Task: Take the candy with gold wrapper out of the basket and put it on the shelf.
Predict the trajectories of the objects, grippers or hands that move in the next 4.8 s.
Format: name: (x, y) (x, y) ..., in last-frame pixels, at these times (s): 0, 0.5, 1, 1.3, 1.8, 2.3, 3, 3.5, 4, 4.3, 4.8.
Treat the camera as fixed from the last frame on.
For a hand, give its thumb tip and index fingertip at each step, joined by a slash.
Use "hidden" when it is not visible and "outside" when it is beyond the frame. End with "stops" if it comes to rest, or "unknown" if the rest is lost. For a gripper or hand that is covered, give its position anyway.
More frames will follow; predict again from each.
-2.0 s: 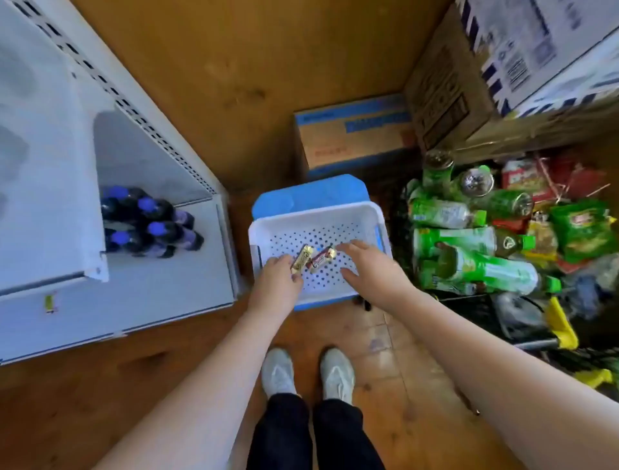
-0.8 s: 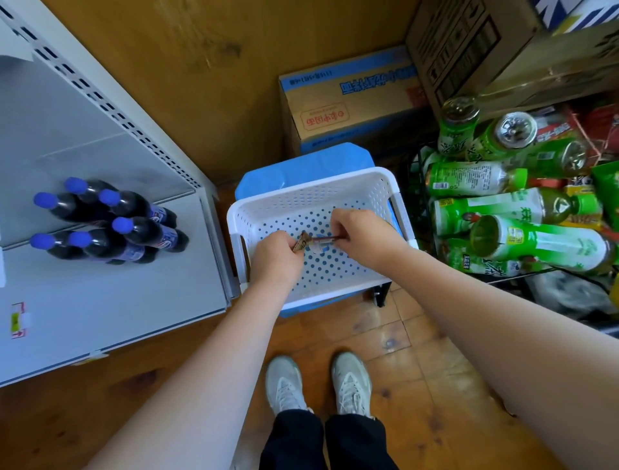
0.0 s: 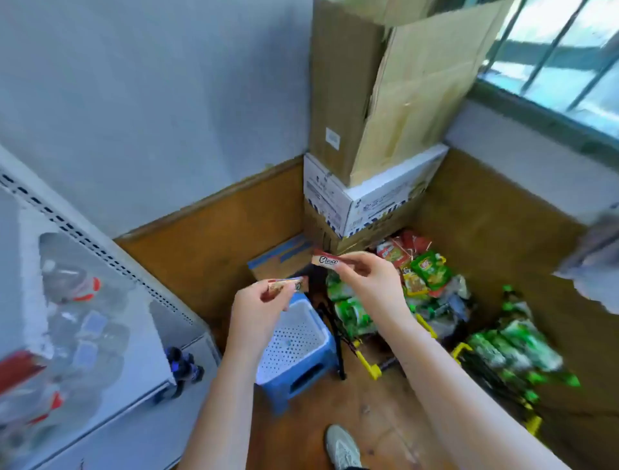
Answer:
gold-wrapped candy bar: (288, 285) outside hidden hidden hidden hidden hidden hidden hidden hidden hidden
gold and brown Choco candy bar: (330, 262) outside hidden hidden hidden hidden hidden hidden hidden hidden hidden
left hand: (291, 282)/(292, 294) outside unknown
right hand: (336, 262)/(336, 261) outside unknown

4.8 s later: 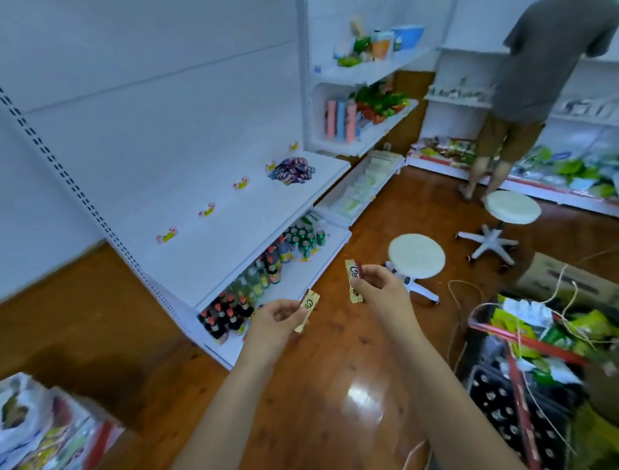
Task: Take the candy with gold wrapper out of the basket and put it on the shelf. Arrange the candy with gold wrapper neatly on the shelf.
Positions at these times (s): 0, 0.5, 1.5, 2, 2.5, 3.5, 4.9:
gold-wrapped candy bar: (307, 309) (285, 203) (334, 132) (328, 119) (318, 113) (296, 164) (288, 183)
gold and brown Choco candy bar: (354, 280) (321, 186) (360, 109) (347, 97) (332, 93) (305, 146) hidden
left hand: (307, 306)/(302, 305) (284, 204)/(283, 203) (334, 132)/(334, 131) (328, 120)/(327, 119) (318, 116)/(318, 112) (298, 165)/(296, 164) (291, 183)/(287, 181)
right hand: (352, 275)/(352, 270) (321, 185)/(320, 183) (360, 107)/(360, 100) (346, 95)/(345, 94) (331, 92)/(331, 90) (305, 145)/(306, 148) (299, 167)/(295, 167)

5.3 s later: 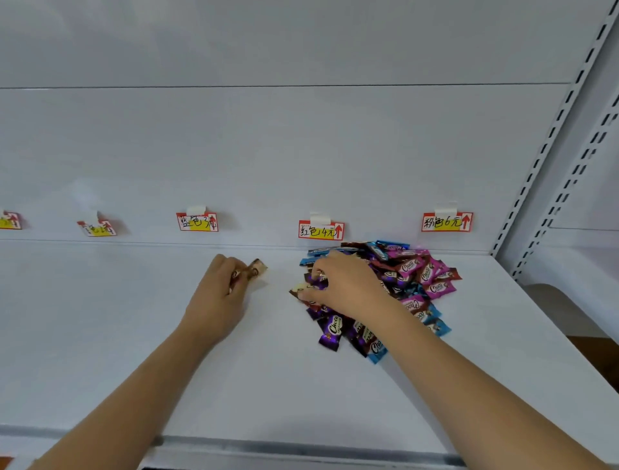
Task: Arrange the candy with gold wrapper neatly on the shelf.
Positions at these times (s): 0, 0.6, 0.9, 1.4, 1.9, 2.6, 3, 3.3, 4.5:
gold-wrapped candy bar: (250, 271) (256, 287) hidden hidden hidden hidden (300, 259) (230, 272) hidden
gold and brown Choco candy bar: hidden (370, 235) hidden hidden hidden (392, 228) (390, 236) (320, 253) hidden
left hand: (242, 279)/(249, 282) (271, 279)/(243, 299) (265, 267)/(279, 276) (358, 256)/(349, 259) (351, 260)/(344, 258) (326, 237)/(329, 243) (300, 227)/(303, 247) (233, 244)/(251, 266) (106, 282)/(102, 266)
right hand: (298, 290)/(316, 276) (364, 237)/(361, 226) (376, 243)/(361, 244) (360, 268)/(353, 253) (369, 257)/(373, 253) (391, 222)/(383, 231) (374, 215)/(373, 229) (310, 222)/(291, 251) (180, 291)/(185, 268)

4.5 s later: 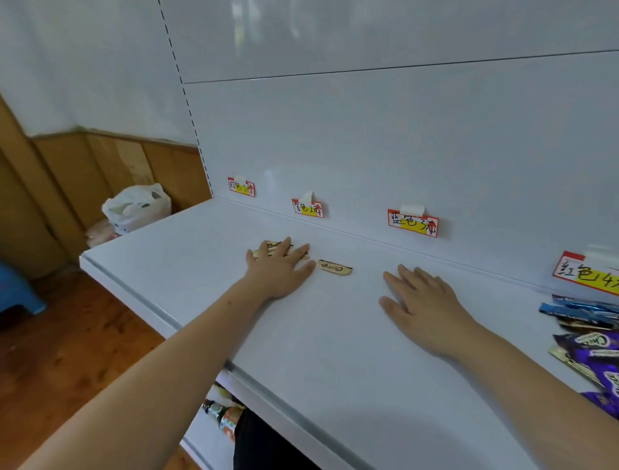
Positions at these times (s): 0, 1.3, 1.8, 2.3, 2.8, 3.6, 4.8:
bunch of gold-wrapped candies: (280, 252) (236, 218) (238, 218) hidden hidden hidden hidden
handful of gold-wrapped candies: hidden hidden hidden hidden (576, 343) (560, 311) (609, 334)
left hand: (311, 261)/(307, 244) (254, 219)/(224, 213) (326, 243)/(329, 245) (596, 385)/(618, 359) (610, 354)/(611, 361) (555, 301)/(574, 318) outside
right hand: (383, 295)/(385, 269) (385, 287)/(377, 262) (387, 287)/(386, 273) outside outside outside outside

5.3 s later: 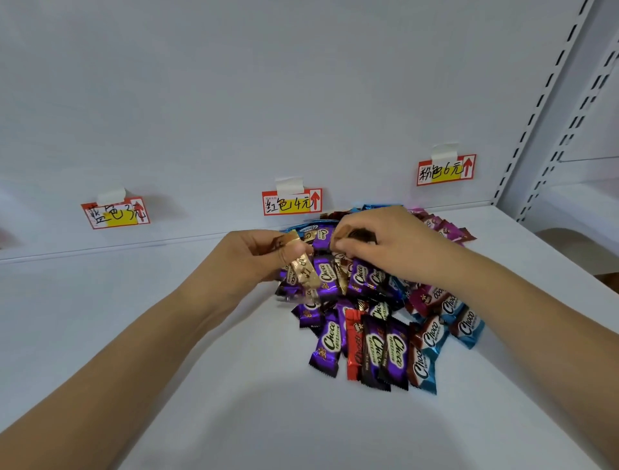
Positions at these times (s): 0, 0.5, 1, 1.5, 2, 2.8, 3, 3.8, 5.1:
handful of gold-wrapped candies: (297, 258) (260, 248) (244, 238) (263, 264) (292, 261) (268, 239) (262, 246) (285, 263) (222, 227)
handful of gold and brown candies: (351, 244) (337, 264) (331, 265) (343, 248) (364, 209) (322, 277) (334, 232) (360, 243) (338, 196)
left hand: (304, 244)/(312, 246) (260, 213)/(269, 235) (266, 236)/(278, 236) (273, 265)/(287, 259) (321, 263)/(291, 258) (286, 238)/(268, 258) (294, 240)/(261, 261) (311, 285)/(300, 275) (250, 231)/(265, 224)
right hand: (333, 243)/(329, 247) (314, 282)/(319, 260) (313, 282)/(330, 257) (334, 247)/(328, 242) (331, 198)/(358, 227) (305, 291)/(328, 280) (316, 241)/(324, 240) (334, 269)/(336, 239) (322, 197)/(315, 210)

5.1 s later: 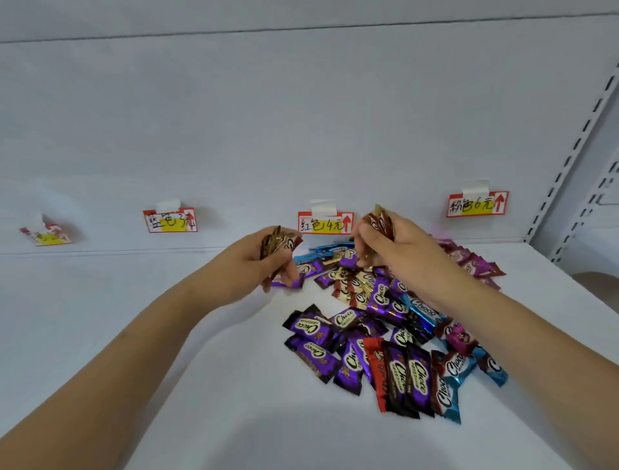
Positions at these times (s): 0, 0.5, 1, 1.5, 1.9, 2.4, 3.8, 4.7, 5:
handful of gold-wrapped candies: (279, 243) outside outside outside outside outside hidden hidden hidden
handful of gold and brown candies: (378, 226) (29, 317) outside outside outside outside hidden hidden hidden
purple Choco candy bar: hidden hidden hidden hidden hidden hidden (435, 235) (429, 253) (429, 253)
left hand: (290, 248)/(303, 243) outside (59, 313)/(0, 296) outside outside (97, 280)/(94, 296) (398, 306)/(416, 279) (294, 277)/(305, 253) (297, 281)/(301, 270)
right hand: (358, 223)/(350, 235) (76, 332)/(84, 315) (104, 303)/(105, 287) (90, 303)/(98, 284) (86, 302)/(96, 280) (120, 271)/(121, 263) (418, 242)/(427, 240) (371, 327)/(344, 283) (359, 301)/(345, 265)

